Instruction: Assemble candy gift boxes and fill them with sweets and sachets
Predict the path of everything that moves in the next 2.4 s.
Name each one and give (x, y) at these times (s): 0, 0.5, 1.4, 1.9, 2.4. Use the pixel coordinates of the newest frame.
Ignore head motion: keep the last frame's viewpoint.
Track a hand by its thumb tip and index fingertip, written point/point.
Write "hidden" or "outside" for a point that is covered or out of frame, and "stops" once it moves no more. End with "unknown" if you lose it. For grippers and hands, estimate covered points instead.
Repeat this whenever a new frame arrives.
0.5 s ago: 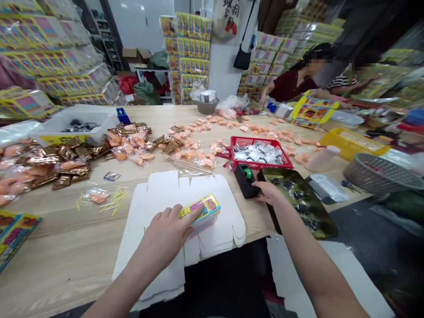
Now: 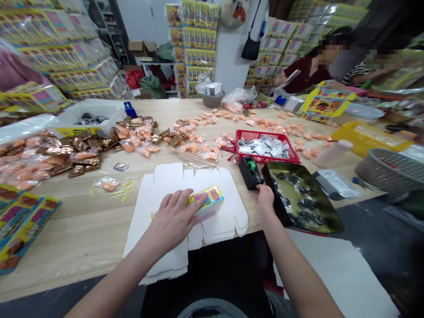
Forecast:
piece of clear tape: (258, 185) (212, 207) hidden hidden hidden
piece of clear tape: hidden hidden hidden (260, 180) (242, 201)
left hand: (194, 214)/(205, 197) (194, 217)/(204, 209) (207, 210)/(202, 200) (176, 219)/(177, 199) (164, 230)/(171, 222)
right hand: (258, 183)/(258, 188) (215, 204)/(220, 189) (244, 193)/(253, 185) (261, 179)/(262, 179) (244, 199)/(240, 196)

